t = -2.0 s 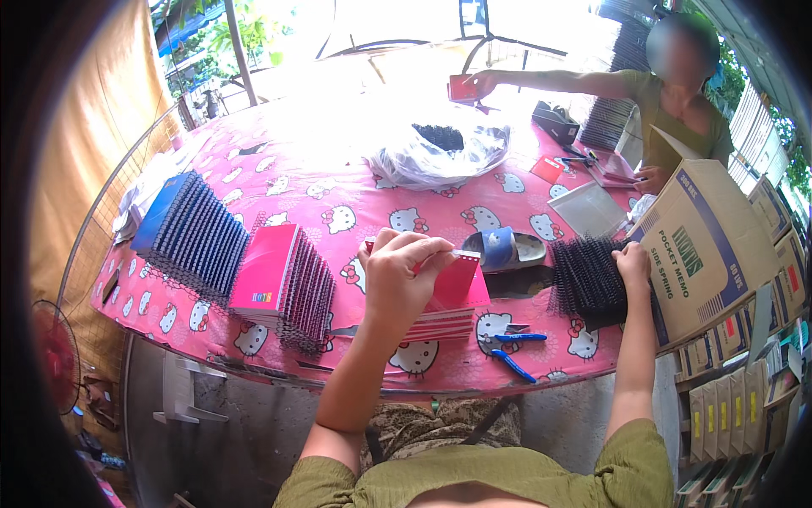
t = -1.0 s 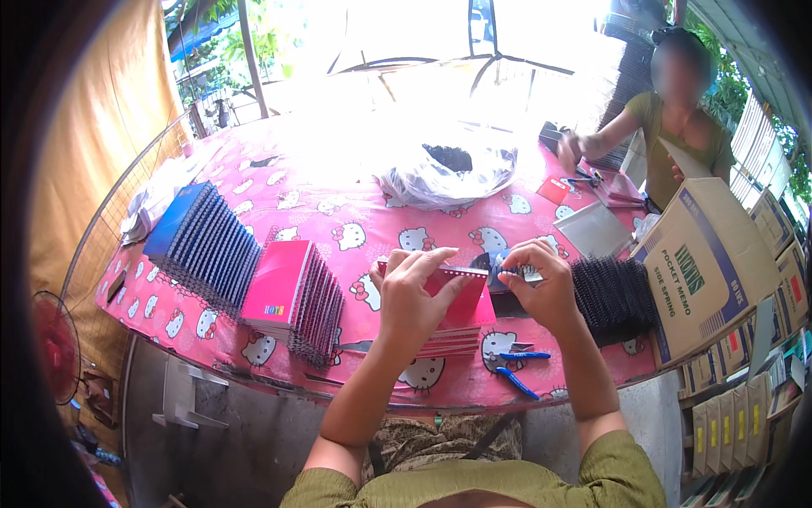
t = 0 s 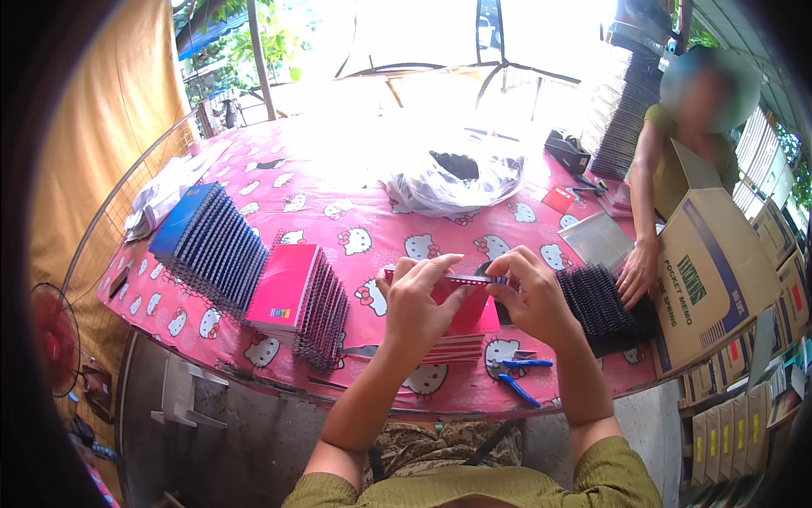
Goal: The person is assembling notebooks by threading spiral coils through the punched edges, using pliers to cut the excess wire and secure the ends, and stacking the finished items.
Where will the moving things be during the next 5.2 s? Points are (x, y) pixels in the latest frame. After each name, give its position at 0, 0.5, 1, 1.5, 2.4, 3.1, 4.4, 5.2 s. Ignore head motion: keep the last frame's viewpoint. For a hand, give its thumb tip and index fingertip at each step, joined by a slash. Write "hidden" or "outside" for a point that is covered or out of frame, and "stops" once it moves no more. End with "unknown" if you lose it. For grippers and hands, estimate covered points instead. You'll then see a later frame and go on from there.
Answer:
blue slide sandal: (487, 271) (500, 269) (507, 268) (498, 243) (487, 231) (504, 273) stops
pink notebook: (457, 305) (457, 305) (455, 303) (459, 302) (449, 304) (438, 263) (447, 319) (281, 284)
black spiral coil: (507, 281) (497, 281) (534, 292) (529, 284) (460, 274) (462, 253) (478, 329) (304, 289)
left hand: (466, 289)/(456, 257) (467, 290)/(457, 260) (458, 287)/(444, 264) (468, 286)/(446, 271) (421, 282)/(412, 255) (444, 291)/(432, 284) (477, 344)/(459, 323) (241, 309)/(236, 304)
right hand: (486, 288)/(492, 269) (483, 280)/(489, 275) (525, 295)/(529, 258) (521, 272)/(509, 245) (488, 260)/(469, 233) (514, 349)/(528, 309) (475, 355)/(478, 317) (312, 257)/(320, 225)

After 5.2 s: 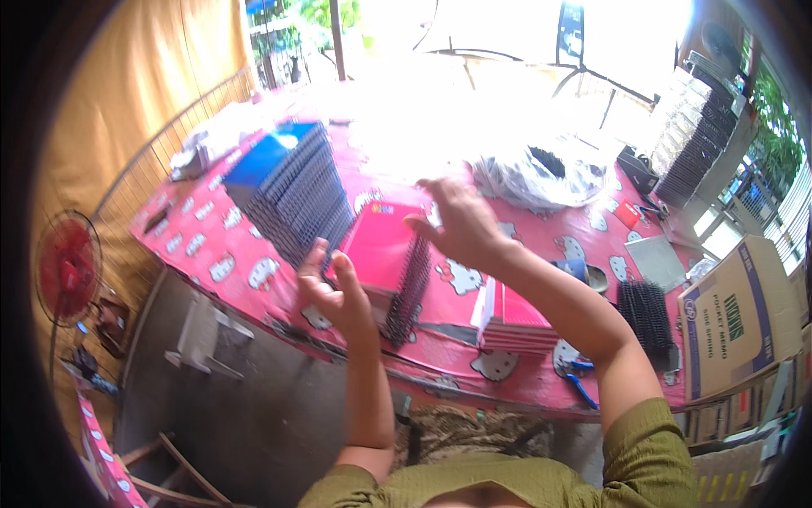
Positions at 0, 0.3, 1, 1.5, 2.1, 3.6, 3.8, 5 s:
pink notebook: hidden hidden hidden hidden (570, 304) (551, 308) (536, 311) (573, 294)
bunch of unbound pink notebooks: (518, 311) (518, 311) (554, 304) (566, 304) (597, 298) (557, 314) (540, 319) (532, 338)
left hand: (329, 263)/(319, 257) (480, 347)/(470, 308) (507, 311)/(500, 281) (504, 316)/(498, 281) (540, 307)/(505, 238) (488, 273)/(443, 253) (516, 286)/(484, 257) (572, 281)/(573, 274)
right hand: (416, 221)/(427, 189) (587, 265)/(587, 263) (582, 290)/(567, 299) (584, 298)/(570, 301) (592, 310)/(587, 287) (551, 305)/(536, 294) (531, 309)/(530, 305) (645, 298)/(648, 285)

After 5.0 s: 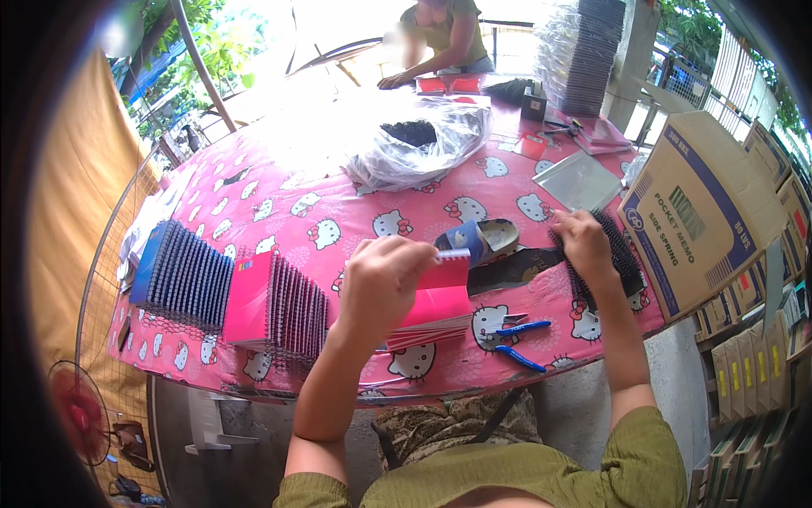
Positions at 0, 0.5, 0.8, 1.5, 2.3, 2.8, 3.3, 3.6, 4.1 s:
blue slide sandal: (477, 241) (477, 241) (477, 241) (477, 241) (476, 237) (473, 217) (462, 196) (443, 219) (477, 237)
pink notebook: (435, 274) (441, 295) (442, 292) (442, 296) (445, 288) (449, 283) (439, 281) (435, 287) (385, 248)
black spiral coil: hidden (500, 260) (487, 262) (481, 268) (500, 262) (496, 253) (454, 248) (441, 259) (407, 250)
left hand: (427, 262)/(425, 254) (448, 276)/(436, 268) (447, 277)/(436, 267) (449, 281)/(436, 271) (445, 277)/(425, 259) (444, 275)/(418, 257) (400, 270)/(378, 245) (391, 279)/(378, 256) (389, 311)/(374, 310)
right hand: (558, 230)/(556, 215) (491, 263)/(485, 250) (478, 261)/(472, 253) (460, 275)/(470, 257) (501, 252)/(497, 227) (496, 234)/(483, 216) (467, 230)/(452, 207) (460, 236)/(449, 216) (499, 334)/(507, 290)

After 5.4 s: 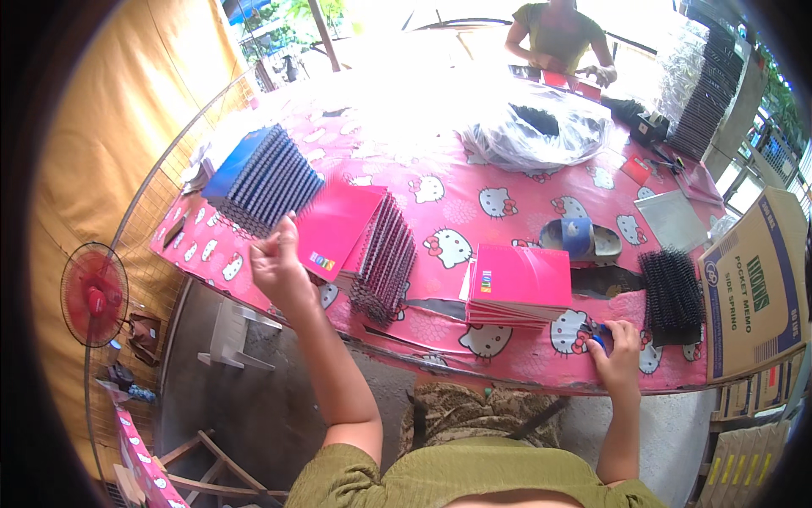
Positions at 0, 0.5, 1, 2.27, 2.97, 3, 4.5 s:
blue slide sandal: (580, 239) (580, 239) (580, 239) (580, 239) (580, 239) (580, 239) (614, 217)
blue-handled pliers: (599, 334) (612, 344) stops
pink notebook: (520, 276) (529, 275) (531, 273) (559, 275) (555, 277) (555, 278) (547, 281)
black spiral coil: hidden hidden hidden (600, 269) (569, 258) (568, 258) (580, 264)
left hand: (279, 226)/(276, 243) (291, 238)/(276, 237) (515, 274)/(506, 221) (552, 262)/(543, 247) (545, 268)/(542, 247) (545, 268)/(542, 248) (551, 265)/(535, 244)
right hand: (593, 343)/(608, 323) (561, 261)/(574, 254) (537, 272)/(557, 259) (587, 271)/(582, 262) (567, 261)/(575, 252) (566, 261)/(574, 252) (604, 244)/(598, 223)

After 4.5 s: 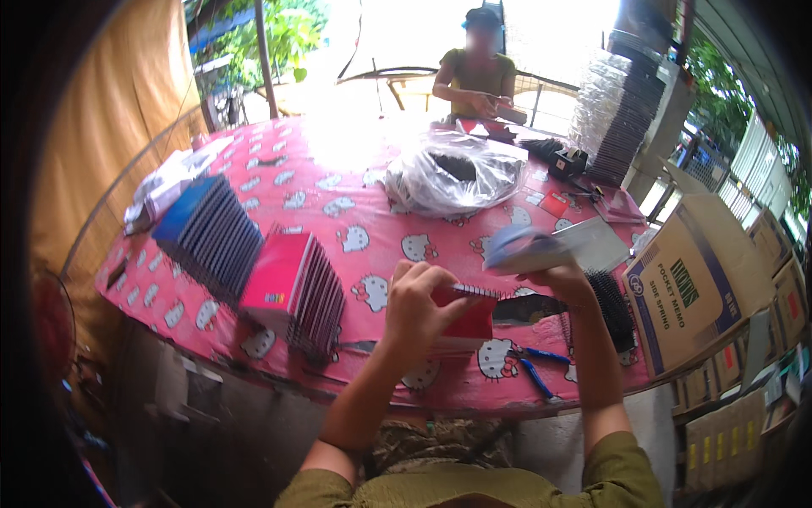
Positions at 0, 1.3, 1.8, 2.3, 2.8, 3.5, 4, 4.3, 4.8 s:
blue slide sandal: (527, 250) (507, 275) stops
blue-handled pliers: (533, 366) (533, 366) (529, 361) (494, 373) (488, 374) (472, 394) (528, 377) stops
pink notebook: (462, 312) (453, 300) (452, 298) (451, 318) (449, 319) (450, 317) (412, 314) (288, 239) (284, 267)
black spiral coil: (497, 296) (463, 270) (481, 303) (470, 330) (467, 329) (473, 323) (403, 303) (365, 291) (312, 273)
left hand: (470, 300)/(453, 283) (431, 278)/(426, 268) (463, 340)/(463, 332) (460, 359)/(449, 349) (460, 362)/(446, 349) (451, 362)/(452, 352) (422, 345)/(385, 315) (218, 311)/(227, 277) (237, 286)/(248, 274)
right hand: (520, 276)/(514, 257) (536, 319)/(549, 293) (525, 377)/(541, 354) (494, 394)/(505, 362) (489, 396)/(501, 363) (489, 392)/(477, 389) (454, 320)/(426, 305) (322, 203)/(327, 188) (306, 217)/(314, 211)

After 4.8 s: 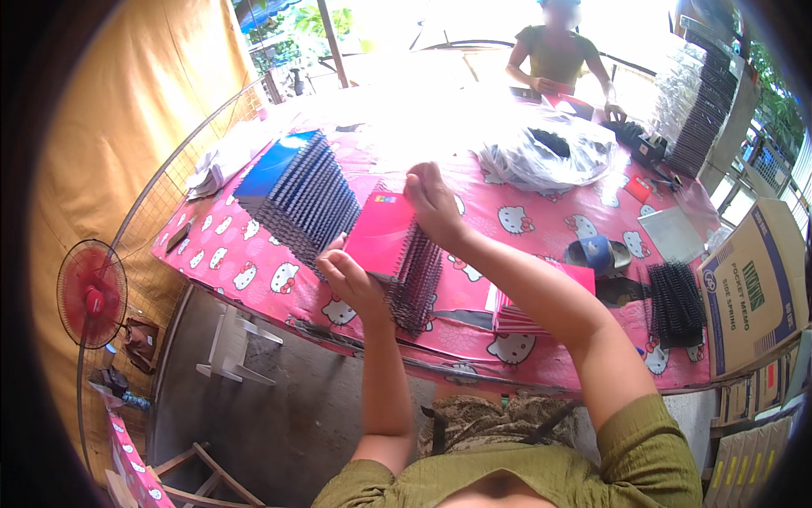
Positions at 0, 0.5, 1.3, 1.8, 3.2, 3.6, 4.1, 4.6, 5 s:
blue slide sandal: (598, 255) (598, 255) (598, 255) (598, 255) (598, 255) (598, 255) (598, 255) (606, 225) (616, 248)
pink notebook: (566, 282) (561, 290) (579, 288) (576, 287) (578, 293) (580, 296) (570, 291) stops
black spiral coil: hidden hidden hidden (621, 283) (601, 283) (599, 287) (593, 288) (618, 288) (603, 280)
left hand: (328, 252)/(338, 241) (445, 305)/(411, 264) (574, 279)/(571, 268) (576, 281)/(568, 267) (582, 290)/(581, 275) (579, 292)/(579, 276) (567, 287)/(558, 268) (579, 283)/(562, 269) (580, 281)/(565, 252)
right hand: (406, 183)/(412, 177) (577, 286)/(592, 274) (633, 280)/(644, 273) (603, 291)/(609, 271) (596, 286)/(606, 275) (597, 286)/(605, 283) (623, 303)/(630, 294) (617, 250)/(617, 236) (622, 269)/(616, 245)

